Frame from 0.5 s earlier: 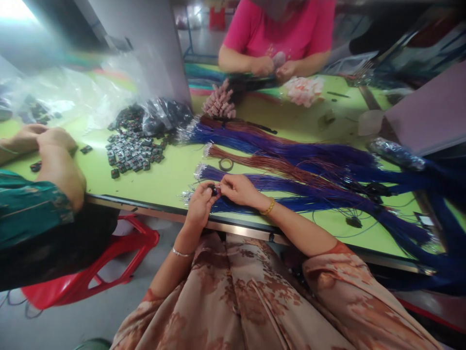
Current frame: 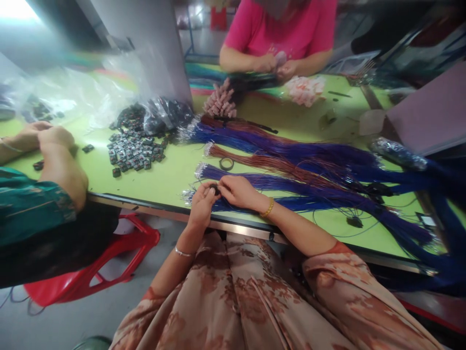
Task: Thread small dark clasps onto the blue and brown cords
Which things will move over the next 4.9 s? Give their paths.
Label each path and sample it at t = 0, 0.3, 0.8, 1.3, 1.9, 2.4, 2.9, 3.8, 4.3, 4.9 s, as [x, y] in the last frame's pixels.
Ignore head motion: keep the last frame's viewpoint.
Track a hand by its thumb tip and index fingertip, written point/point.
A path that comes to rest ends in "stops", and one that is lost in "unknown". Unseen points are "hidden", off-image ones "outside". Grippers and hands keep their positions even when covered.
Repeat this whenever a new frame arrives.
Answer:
small dark clasp: [216, 191] [217, 192] [352, 128] [425, 201] hidden hidden hidden hidden hidden hidden
small dark clasp: hidden hidden hidden hidden hidden [151, 164] [150, 173] [188, 193] [194, 196] [194, 195]
left hand: [216, 189]/[214, 185] [219, 189]/[215, 186] [212, 184]/[212, 179] [211, 184]/[212, 179] [148, 173]/[148, 168] [153, 168]/[155, 167] [154, 177]/[153, 172] [186, 194]/[187, 185] [194, 198]/[193, 189] [193, 192]/[191, 181]
right hand: [221, 188]/[221, 191] [221, 188]/[222, 190] [347, 147]/[353, 135] [417, 187]/[409, 175] [252, 197]/[252, 201] [242, 194]/[243, 198] [231, 193]/[233, 196] [200, 198]/[201, 200] [203, 197]/[207, 198] [205, 196]/[207, 197]

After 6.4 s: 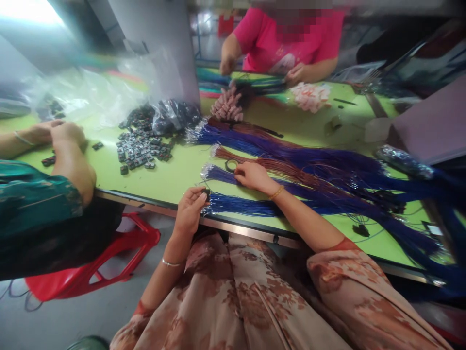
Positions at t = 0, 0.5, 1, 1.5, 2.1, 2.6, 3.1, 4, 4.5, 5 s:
small dark clasp: [206, 194] [211, 193] [213, 193] [215, 194] [216, 194] [223, 188] stops
left hand: [207, 195]/[204, 189] [211, 194]/[208, 188] [211, 192]/[209, 187] [211, 192]/[210, 186] [217, 194]/[212, 189] [225, 187]/[220, 184] [225, 188]/[220, 185] [223, 188]/[219, 184] [221, 188]/[219, 183] [225, 189]/[220, 184]
right hand: [237, 173]/[237, 176] [235, 170]/[236, 174] [216, 184]/[218, 188] [220, 193]/[228, 199] [222, 194]/[224, 200] [245, 159]/[244, 161] [250, 155]/[248, 155] [227, 177]/[227, 179] [230, 186]/[234, 191] [231, 186]/[234, 191]

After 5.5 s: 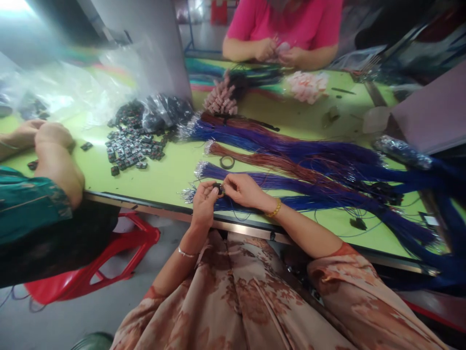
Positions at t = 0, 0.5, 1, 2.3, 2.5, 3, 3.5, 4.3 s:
small dark clasp: [219, 189] [237, 172] [381, 188] hidden hidden hidden hidden hidden
small dark clasp: hidden hidden hidden [149, 172] [173, 179] [204, 193] [208, 194] [210, 195]
left hand: [219, 189]/[213, 184] [214, 184]/[211, 179] [213, 183]/[213, 178] [151, 175]/[148, 170] [174, 182]/[171, 176] [204, 193]/[204, 186] [206, 193]/[207, 185] [210, 194]/[207, 188]
right hand: [224, 187]/[226, 191] [246, 179]/[246, 169] [374, 179]/[392, 183] [218, 198]/[219, 197] stops

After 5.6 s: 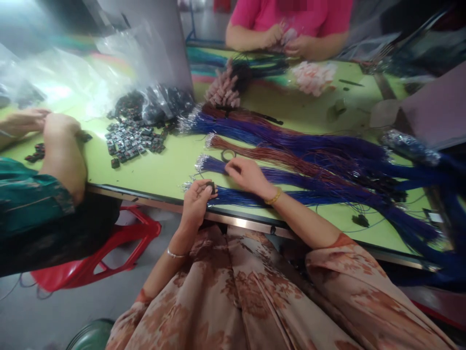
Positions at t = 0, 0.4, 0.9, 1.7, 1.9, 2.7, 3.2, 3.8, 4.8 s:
small dark clasp: [211, 188] [214, 184] [214, 185] [216, 184] [216, 184] [218, 185] [218, 179] stops
left hand: [214, 187]/[209, 183] [217, 183]/[214, 179] [217, 185]/[213, 181] [215, 182]/[214, 176] stops
right hand: [227, 172]/[226, 175] [236, 164]/[236, 165] [209, 162]/[210, 165] [225, 186]/[226, 187] [225, 187]/[224, 187] [224, 187]/[223, 188] [240, 144]/[239, 145] [221, 144]/[220, 147] [227, 180]/[229, 183]

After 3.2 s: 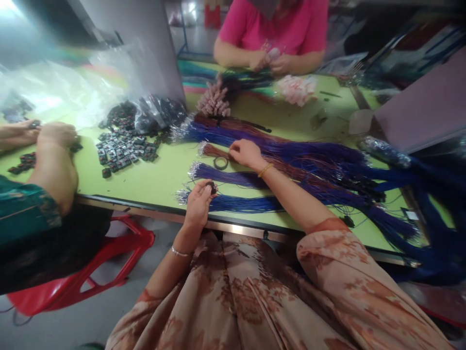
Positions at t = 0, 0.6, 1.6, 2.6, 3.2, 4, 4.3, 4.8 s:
small dark clasp: [212, 187] [212, 189] [211, 189] [227, 177] hidden hidden hidden hidden
small dark clasp: hidden hidden hidden hidden hidden [153, 156] [155, 162] [164, 177]
left hand: [212, 186]/[209, 183] [212, 187]/[210, 183] [210, 187]/[208, 183] [211, 184]/[209, 178] [207, 183]/[206, 176] [152, 163]/[156, 157] [156, 166]/[157, 163] [166, 177]/[162, 172]
right hand: [232, 152]/[232, 153] [214, 153]/[214, 156] [221, 187]/[223, 190] [238, 179]/[238, 178] unknown

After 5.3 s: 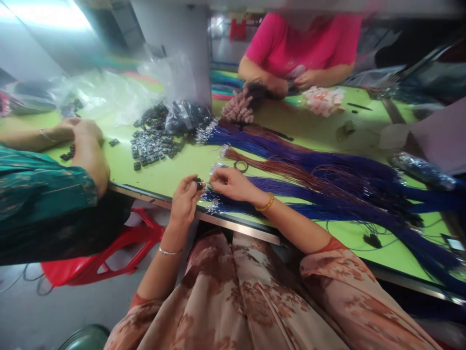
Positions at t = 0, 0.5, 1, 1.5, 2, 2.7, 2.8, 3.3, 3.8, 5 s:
small dark clasp: [199, 183] [213, 188] [215, 188] [219, 191] [219, 190] [223, 191] [223, 190] [225, 191] [227, 192] [231, 187]
left hand: [198, 182]/[196, 177] [210, 187]/[211, 181] [215, 189]/[211, 183] [221, 190]/[215, 187] [220, 189]/[216, 185] [222, 190]/[219, 185] [221, 189]/[218, 184] [223, 188]/[221, 184] [228, 191]/[223, 186] [232, 185]/[227, 183]
right hand: [215, 185]/[215, 188] [221, 190]/[224, 192] [222, 192]/[224, 196] [223, 198]/[225, 200] [251, 173]/[250, 175] [224, 175]/[224, 179] [226, 181]/[226, 185] [231, 193]/[236, 200] [230, 194]/[237, 201] [255, 158]/[253, 159]

